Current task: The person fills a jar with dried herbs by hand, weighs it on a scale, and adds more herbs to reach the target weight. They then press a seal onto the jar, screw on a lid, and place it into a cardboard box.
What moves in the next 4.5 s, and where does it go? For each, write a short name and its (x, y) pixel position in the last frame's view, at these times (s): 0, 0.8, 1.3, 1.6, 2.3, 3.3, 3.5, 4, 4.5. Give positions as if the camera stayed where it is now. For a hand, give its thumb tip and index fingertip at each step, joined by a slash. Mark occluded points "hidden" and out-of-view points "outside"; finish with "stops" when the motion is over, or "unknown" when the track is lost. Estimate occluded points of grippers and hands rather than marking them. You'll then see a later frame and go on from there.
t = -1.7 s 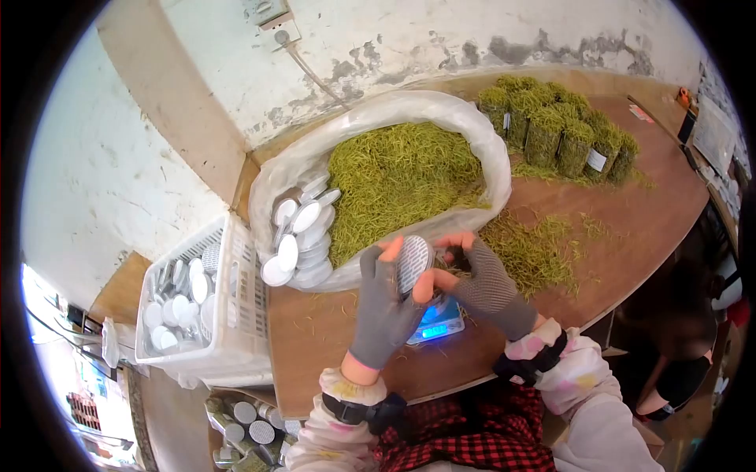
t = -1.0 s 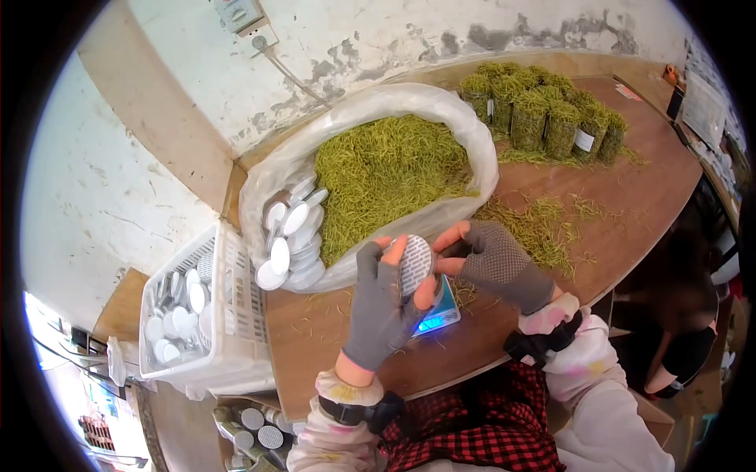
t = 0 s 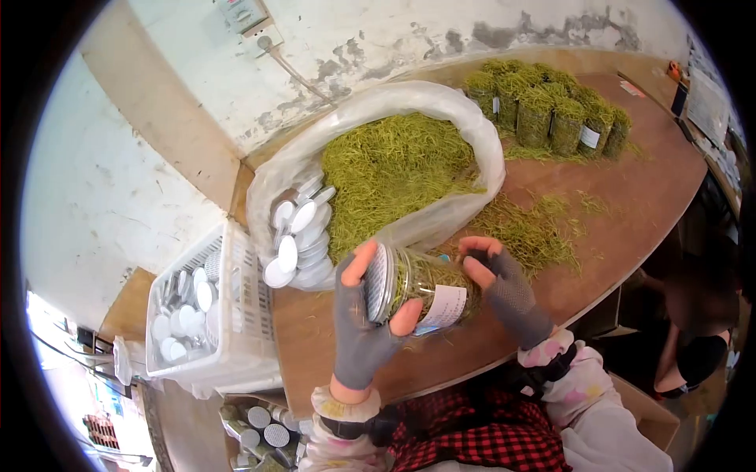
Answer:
clear labelled jar of dried herbs: (430, 293) (420, 306) (425, 310) (432, 311) (413, 317) (407, 308) (400, 314) (373, 334) (384, 316)
round lid with patterned seal: (378, 283) (380, 301) (385, 306) (377, 307) (367, 310) (367, 323) (373, 299) (348, 304) (372, 272)
left hand: (416, 303)/(371, 247) (424, 321)/(355, 258) (423, 323)/(373, 266) (412, 325)/(363, 265) (336, 271)/(383, 261) (353, 310)/(358, 272) (392, 329)/(324, 280) (338, 349)/(309, 295) (338, 336)/(322, 327)
right hand: (463, 259)/(464, 245) (409, 294)/(405, 274) (451, 301)/(442, 265) (468, 301)/(461, 269) (420, 355)/(430, 308) (431, 284)/(421, 257) (421, 272)/(401, 273) (402, 296)/(367, 313) (412, 286)/(392, 293)

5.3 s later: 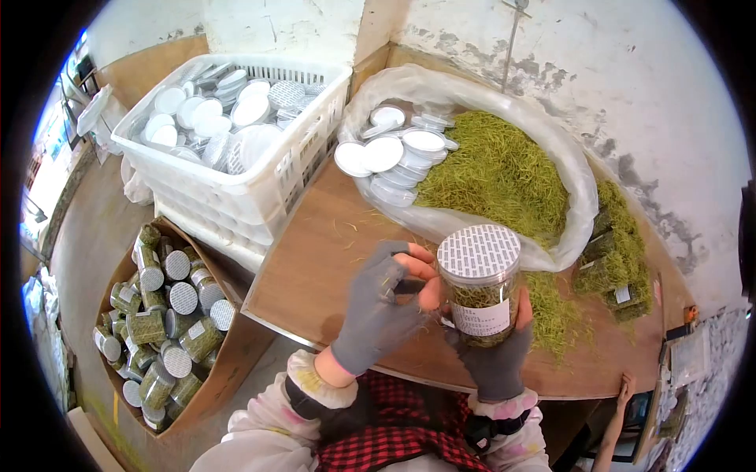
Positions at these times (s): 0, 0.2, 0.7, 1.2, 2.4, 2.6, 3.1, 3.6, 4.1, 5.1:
clear labelled jar of dried herbs: (481, 297) (473, 301) (458, 304) (156, 284) (159, 272) hidden hidden hidden hidden hidden
round lid with patterned seal: (478, 253) (430, 278) (401, 300) (142, 306) hidden hidden hidden hidden hidden hidden
clear labelled jar of dried herbs: (598, 275) (598, 275) (598, 275) (598, 275) (598, 275) (598, 275) (598, 275) (597, 276) (537, 282) (498, 279)
left hand: (433, 282)/(432, 268) (400, 236)/(412, 228) (420, 309)/(405, 250) (144, 285)/(142, 289) (179, 265)/(163, 254) (186, 255)/(170, 244) (271, 273)/(243, 247) (334, 282)/(316, 251) stops
right hand: (520, 291)/(477, 278) (506, 318)/(508, 275) (523, 299)/(502, 262) (493, 291)/(494, 265) (535, 313)/(540, 296) (544, 322)/(550, 305) (606, 303)/(632, 306) (601, 264)/(638, 265) (533, 306)/(599, 242) (533, 344)/(550, 324)

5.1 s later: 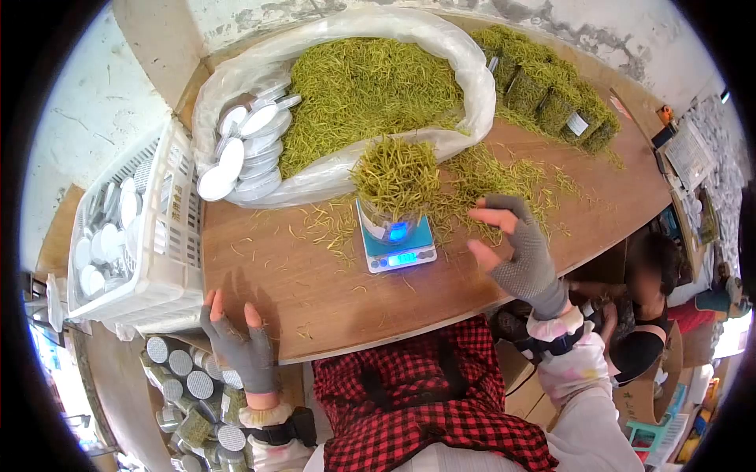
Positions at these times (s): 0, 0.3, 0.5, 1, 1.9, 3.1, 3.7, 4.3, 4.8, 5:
left hand: (244, 305)/(219, 289) (245, 303)/(219, 289) (267, 297)/(230, 274) (409, 199)/(379, 142) (310, 219)/(268, 185) (380, 232)/(329, 177) (398, 203)/(372, 148) (331, 214)/(288, 178) (329, 229)/(295, 194) (352, 229)/(315, 187)
right hand: (475, 241)/(477, 210) (470, 244)/(471, 216) (469, 229)/(471, 197) (426, 170)/(427, 158) (476, 227)/(478, 206) (475, 201)/(477, 178) (421, 125)/(422, 117) (463, 236)/(451, 215) (484, 255)/(484, 232) (488, 243)/(491, 216)

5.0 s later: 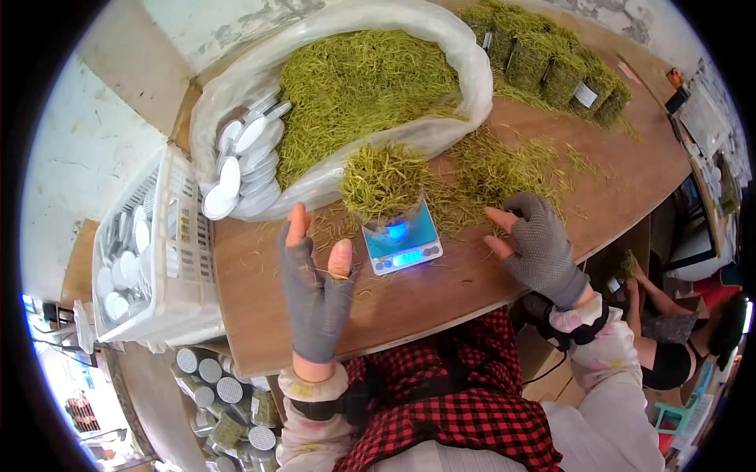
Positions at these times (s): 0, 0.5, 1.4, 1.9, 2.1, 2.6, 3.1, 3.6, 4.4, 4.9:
clear labelled jar of dried herbs: (386, 195) (391, 193) (386, 192) (378, 200) (379, 199) (382, 202) (395, 202) (407, 202) (420, 204) (413, 214)
round lid with patterned seal: (229, 178) (229, 178) (229, 178) (229, 178) (231, 177) (261, 221) (361, 186) (386, 181) (391, 181) (344, 196)
left hand: (341, 242)/(301, 203) (390, 215)/(342, 166) (369, 194)/(359, 186) (256, 195)/(223, 176) (238, 185)/(209, 174) (258, 221)/(214, 176) (382, 190)/(341, 140) (421, 188)/(389, 127) (433, 187)/(402, 129) (408, 209)/(356, 139)
right hand: (493, 238)/(494, 209) (413, 206)/(422, 147) (391, 192)/(370, 142) (393, 184)/(367, 161) (391, 186)/(369, 163) (394, 189)/(374, 162) (392, 188)/(374, 162) (397, 190)/(389, 161) (429, 185)/(425, 171) (467, 191)/(468, 171)

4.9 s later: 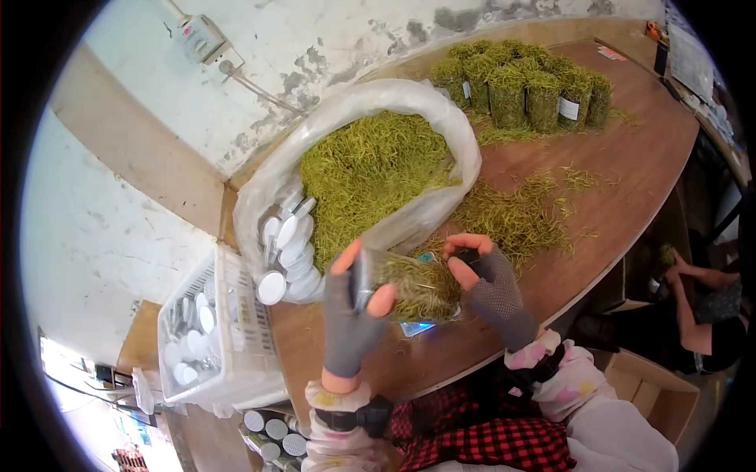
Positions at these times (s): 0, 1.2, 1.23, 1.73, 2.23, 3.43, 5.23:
clear labelled jar of dried herbs: (413, 287) (248, 362) (246, 362) (213, 379) (223, 372) (232, 380) outside
round lid with patterned seal: (360, 281) (335, 345) (338, 345) (308, 359) (336, 344) (334, 341) hidden
left hand: (398, 288)/(355, 240) (334, 327)/(348, 294) (334, 324)/(353, 294) (316, 359)/(320, 305) (374, 360)/(313, 302) (347, 331)/(338, 310) (225, 456)/(230, 438)
right hand: (453, 258)/(453, 240) (398, 327)/(403, 284) (397, 336)/(400, 290) (385, 337)/(388, 271) (400, 317)/(395, 275) (360, 344)/(343, 331) (404, 283)/(383, 273)

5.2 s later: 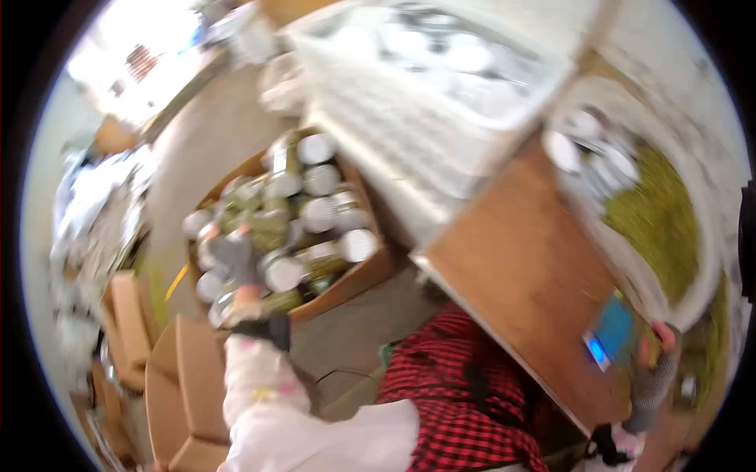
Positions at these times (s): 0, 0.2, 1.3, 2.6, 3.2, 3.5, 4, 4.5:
clear labelled jar of dried herbs: hidden hidden (699, 365) (644, 332) stops
left hand: (360, 199)/(408, 190) (391, 228)/(358, 189) (568, 304)/(576, 275) (528, 292)/(534, 263) (526, 290)/(532, 263) (524, 289)/(529, 262) (522, 289)/(531, 263) (526, 290)/(535, 263)
right hand: (648, 339)/(657, 322) (649, 362)/(664, 345) (699, 353)/(697, 384) (634, 361)/(670, 329) (595, 380)/(612, 359) (588, 390)/(608, 369) (602, 387)/(623, 371) (593, 393)/(617, 377)

